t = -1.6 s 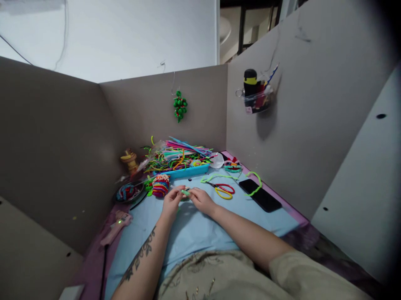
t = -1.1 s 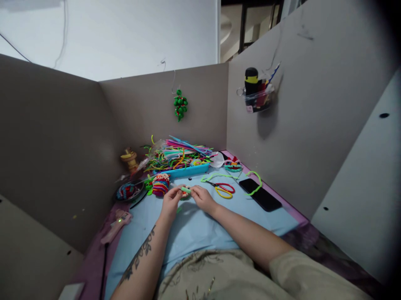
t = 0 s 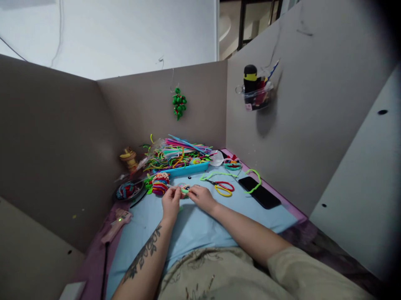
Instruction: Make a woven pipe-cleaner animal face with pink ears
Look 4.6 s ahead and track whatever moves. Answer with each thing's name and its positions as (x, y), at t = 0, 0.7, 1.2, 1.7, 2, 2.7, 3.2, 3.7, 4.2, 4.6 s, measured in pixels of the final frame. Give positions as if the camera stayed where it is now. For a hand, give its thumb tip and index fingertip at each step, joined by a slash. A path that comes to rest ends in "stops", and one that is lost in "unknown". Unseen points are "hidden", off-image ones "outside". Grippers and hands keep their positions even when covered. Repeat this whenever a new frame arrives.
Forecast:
thin white stick: (185, 191) (182, 188) (193, 173) hidden hidden hidden hidden hidden hidden hidden
light green pipe cleaner: (184, 192) (176, 187) (154, 187) (187, 191) (187, 193) (191, 188) (188, 193) stops
short green pipe cleaner piece: (181, 209) (181, 209) (181, 209) hidden hidden hidden (181, 194) (183, 194) stops
left hand: (180, 188)/(181, 192) (180, 187)/(181, 184) (161, 184)/(162, 185) (191, 196)/(191, 198) (192, 198)/(190, 202) (184, 206)/(178, 204) (183, 194)/(184, 194) (184, 196)/(186, 191) (186, 197)/(185, 194) (185, 195)/(185, 195)
right hand: (188, 193)/(187, 195) (191, 191)/(187, 190) (204, 180)/(202, 182) (189, 189)/(186, 187) (188, 194)/(186, 192) (192, 190)/(190, 190) (189, 194)/(188, 192) stops

